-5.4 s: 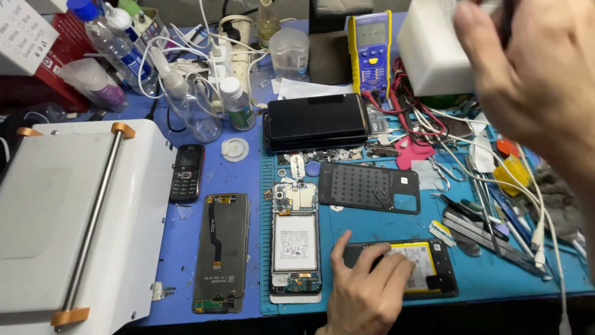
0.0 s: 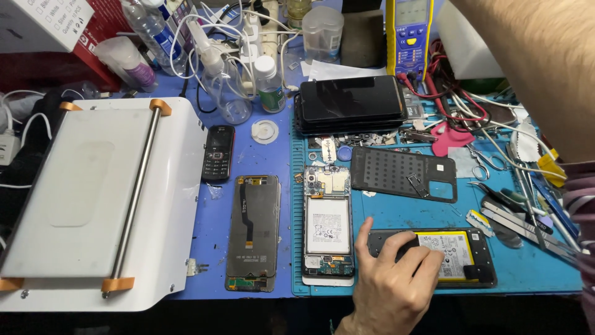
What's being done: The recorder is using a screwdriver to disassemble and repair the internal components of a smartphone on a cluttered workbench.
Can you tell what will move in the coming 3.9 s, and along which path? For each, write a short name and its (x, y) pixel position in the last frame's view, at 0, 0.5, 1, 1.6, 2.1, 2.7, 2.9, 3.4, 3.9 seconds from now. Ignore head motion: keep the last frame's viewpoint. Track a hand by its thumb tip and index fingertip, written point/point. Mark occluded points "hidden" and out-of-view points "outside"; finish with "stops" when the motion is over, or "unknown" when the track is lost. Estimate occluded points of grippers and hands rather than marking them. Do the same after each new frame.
precision screwdriver with silver cap: hidden hidden hidden (521, 263) (534, 263) (540, 264) (539, 282) (523, 285) (501, 282)
left hand: (437, 260)/(437, 256) (437, 260)/(438, 256) (439, 263)/(439, 255) (449, 271)/(450, 266) (458, 274)/(459, 270) (473, 276)/(474, 273) (479, 284)/(474, 281) (474, 296)/(468, 283) (471, 286)/(467, 277)

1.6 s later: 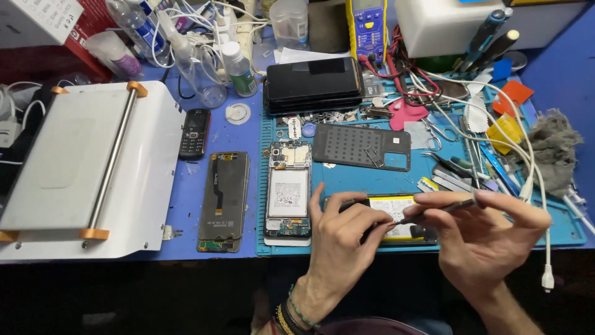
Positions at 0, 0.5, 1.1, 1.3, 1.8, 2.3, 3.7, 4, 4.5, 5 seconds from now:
precision screwdriver with silver cap: (439, 210) (452, 211) (453, 209) (457, 227) (453, 235) (433, 233) stops
left hand: (389, 226)/(389, 222) (397, 228)/(397, 225) (410, 229)/(409, 227) (418, 238)/(413, 236) (417, 251)/(412, 239) (414, 242)/(410, 234) (409, 242)/(383, 192) stops
right hand: (430, 219)/(487, 199) (443, 216)/(507, 204) (448, 210)/(492, 197) (448, 225)/(494, 211) (440, 232)/(485, 218) (437, 242)/(458, 225) (431, 247)/(439, 220) (423, 245)/(443, 217) (432, 248)/(447, 220) (424, 244)/(446, 213)

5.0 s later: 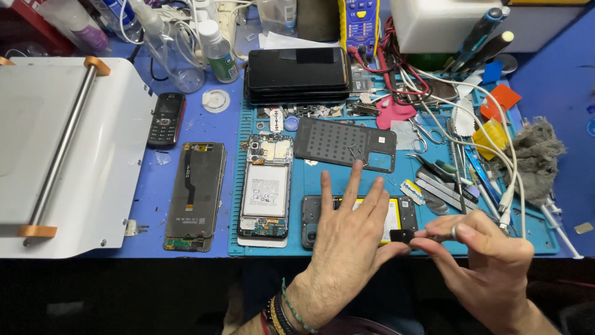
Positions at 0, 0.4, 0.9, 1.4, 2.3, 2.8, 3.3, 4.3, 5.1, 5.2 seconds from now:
precision screwdriver with silver cap: (437, 237) (438, 241) (433, 239) (432, 241) (451, 234) (455, 195) (452, 196) (448, 185) hidden hidden
left hand: (408, 251)/(385, 194) (406, 250)/(385, 194) (408, 250)/(386, 196) (409, 250)/(386, 195) (407, 246)/(398, 207) (403, 253)/(404, 246) (406, 250)/(404, 246) (402, 256)/(400, 248) stops
right hand: (425, 252)/(454, 221) (423, 256)/(454, 228) (426, 254)/(457, 225) (424, 250)/(453, 224) (441, 236)/(495, 220) (446, 200)/(501, 188) (446, 195)/(500, 186) (441, 186)/(444, 174) (365, 167)/(361, 144) (365, 168)/(364, 141)

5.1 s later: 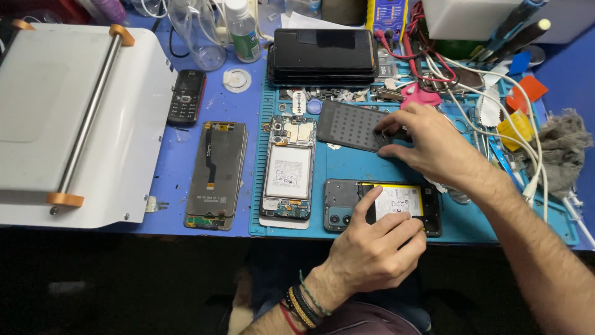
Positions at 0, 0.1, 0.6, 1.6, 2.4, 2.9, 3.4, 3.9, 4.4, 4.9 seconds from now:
opened phone with yellow-edged battery: (382, 208) (382, 208) (382, 208) (384, 221) (389, 222) (390, 223) (387, 222) (384, 220) stops
small black SIM tray: (382, 139) (383, 138) (435, 172) (392, 178) (359, 191) (351, 194) stops
left hand: (420, 243)/(419, 233) (419, 243)/(419, 233) (392, 244)/(378, 186) (355, 241)/(349, 194) (358, 239)/(341, 203) (358, 239)/(341, 203) (358, 242)/(348, 191) (358, 241)/(344, 186) (356, 238)/(348, 186) (358, 240)/(337, 195)
right hand: (384, 154)/(381, 131) (384, 156)/(385, 128) (433, 173)/(444, 154) (388, 192)/(397, 165) (358, 205)/(359, 185) (358, 211)/(356, 193) (360, 210)/(361, 192) (365, 208)/(356, 193) (363, 207)/(366, 191) (363, 206)/(361, 176)

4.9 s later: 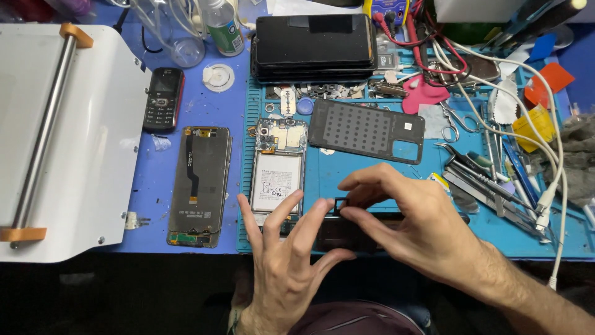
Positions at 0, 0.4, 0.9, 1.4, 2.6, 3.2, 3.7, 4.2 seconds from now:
opened phone with yellow-edged battery: (374, 233) (367, 236) (367, 233) (368, 237) (363, 244) (362, 239) (375, 228) (375, 227)
small black SIM tray: (340, 206) (343, 212) (336, 219) (335, 220) hidden hidden hidden hidden
left hand: (349, 251)/(323, 210) (344, 247)/(325, 230) (345, 249)/(332, 219) (351, 256)/(329, 226) (346, 255)/(338, 215) (349, 257)/(336, 217) (347, 259)/(337, 201) (350, 263)/(335, 199)
right hand: (351, 220)/(348, 188) (361, 221)/(359, 191) (355, 222)/(353, 212) (348, 221)/(342, 209) (350, 243)/(349, 232) (368, 246)/(369, 231) (414, 251)/(421, 196) (439, 243)/(442, 210)

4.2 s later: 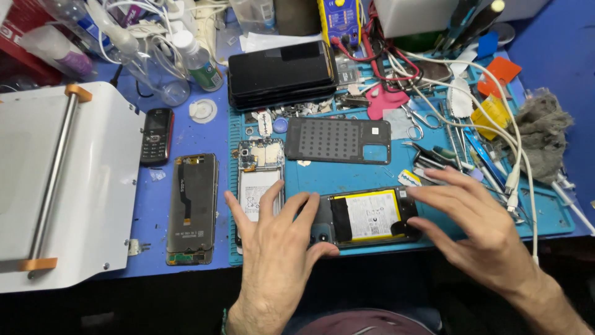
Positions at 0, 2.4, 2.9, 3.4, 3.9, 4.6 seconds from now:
opened phone with yellow-edged battery: (361, 219) (351, 258) stops
left hand: (338, 254)/(316, 196) outside outside outside (356, 311)/(360, 297) (373, 274)/(363, 253)
right hand: (417, 226)/(413, 194) outside outside (488, 317)/(477, 283) (508, 273)/(507, 257) (492, 213)/(495, 195)

